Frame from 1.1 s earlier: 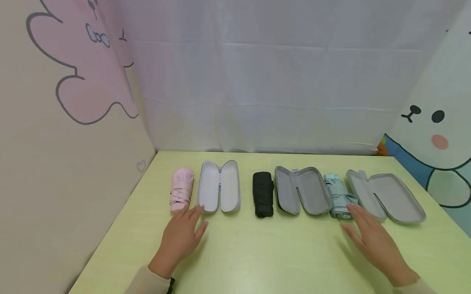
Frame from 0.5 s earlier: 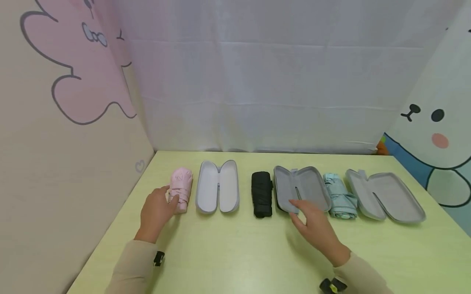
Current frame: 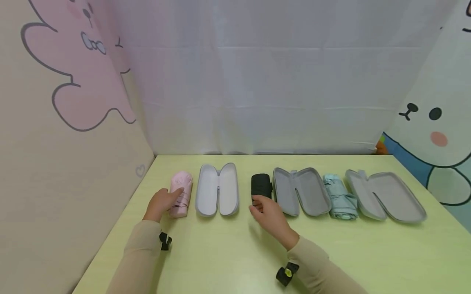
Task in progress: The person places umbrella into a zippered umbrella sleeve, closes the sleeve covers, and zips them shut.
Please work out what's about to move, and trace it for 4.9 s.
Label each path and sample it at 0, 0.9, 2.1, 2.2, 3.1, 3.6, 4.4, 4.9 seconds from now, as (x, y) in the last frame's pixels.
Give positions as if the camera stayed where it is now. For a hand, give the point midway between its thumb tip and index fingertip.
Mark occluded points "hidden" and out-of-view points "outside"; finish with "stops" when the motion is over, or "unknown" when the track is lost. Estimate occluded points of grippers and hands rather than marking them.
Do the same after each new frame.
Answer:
pink folded umbrella: (181, 194) (182, 194) (185, 180) (188, 179) (208, 181) (207, 185) (205, 187) (205, 188)
left hand: (173, 191) (178, 198) (183, 183) (186, 182) (205, 185) (205, 188) (201, 189) (200, 185)
right hand: (249, 202) (235, 202) stops

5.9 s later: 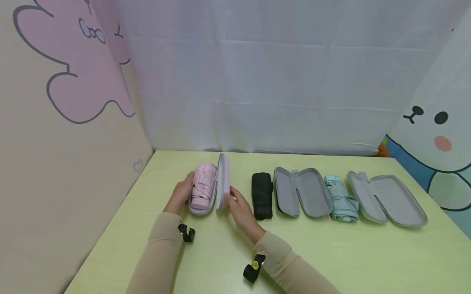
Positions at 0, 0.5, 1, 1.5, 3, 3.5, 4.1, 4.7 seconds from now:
left hand: (190, 178) (192, 178) (193, 179) (201, 185) (215, 183) (216, 183) (212, 181) (210, 180)
right hand: (227, 189) (216, 189) (207, 195) (202, 197) (234, 180) (235, 180) (233, 184) (233, 186)

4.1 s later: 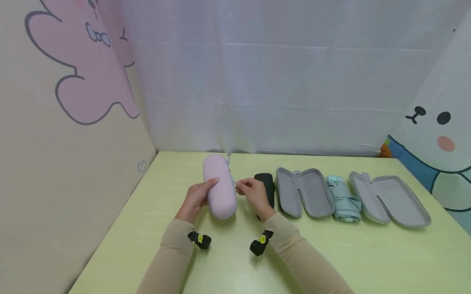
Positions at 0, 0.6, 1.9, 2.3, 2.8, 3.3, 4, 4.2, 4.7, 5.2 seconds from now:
pink zippered umbrella case: (220, 186) (219, 184) (218, 185) (220, 185) (220, 186) (218, 185) (212, 182) (210, 181) (211, 180) (207, 179)
left hand: (215, 181) (213, 180) (212, 181) (217, 183) (219, 183) (217, 181) (209, 178) (207, 177) (205, 177) (203, 177)

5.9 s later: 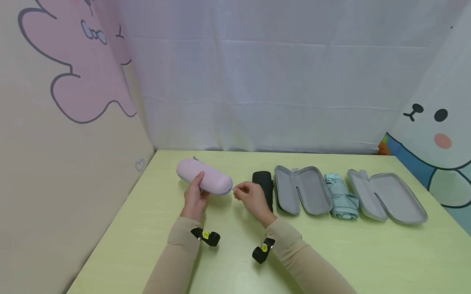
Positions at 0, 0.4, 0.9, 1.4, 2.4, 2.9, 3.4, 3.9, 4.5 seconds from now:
pink zippered umbrella case: (204, 176) (205, 177) (206, 175) (204, 175) (213, 175) (219, 175) (220, 174) (225, 178) (229, 187)
left hand: (200, 174) (200, 175) (203, 174) (203, 173) (201, 175) (197, 175) (199, 175) (206, 184) (219, 194)
right hand: (232, 191) (235, 186) (240, 184) (238, 185) (243, 181) (249, 180) (246, 180) (249, 179) (251, 177)

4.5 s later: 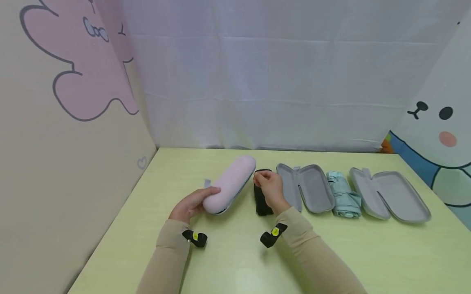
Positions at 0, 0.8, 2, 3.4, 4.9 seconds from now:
pink zippered umbrella case: (230, 185) (230, 189) (229, 182) (222, 177) (210, 177)
left hand: (221, 192) (227, 192) (227, 185) (219, 181) (208, 177)
right hand: (253, 174) (248, 177) (244, 180) (239, 188) (238, 189)

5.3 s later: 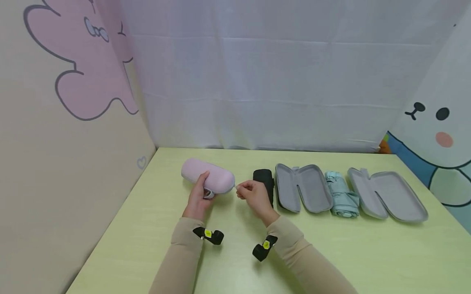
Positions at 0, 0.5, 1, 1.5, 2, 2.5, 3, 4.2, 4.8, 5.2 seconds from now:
pink zippered umbrella case: (208, 176) (209, 174) (209, 174) (208, 174) (209, 176) (210, 176) (211, 174) (211, 187) stops
left hand: (206, 173) (207, 175) (207, 173) (208, 172) (210, 173) (212, 174) (209, 172) (205, 183) (250, 180) (258, 185)
right hand: (235, 188) (240, 185) (240, 186) (237, 187) (235, 188) (232, 189) (231, 193) (246, 193) (282, 183) (319, 184)

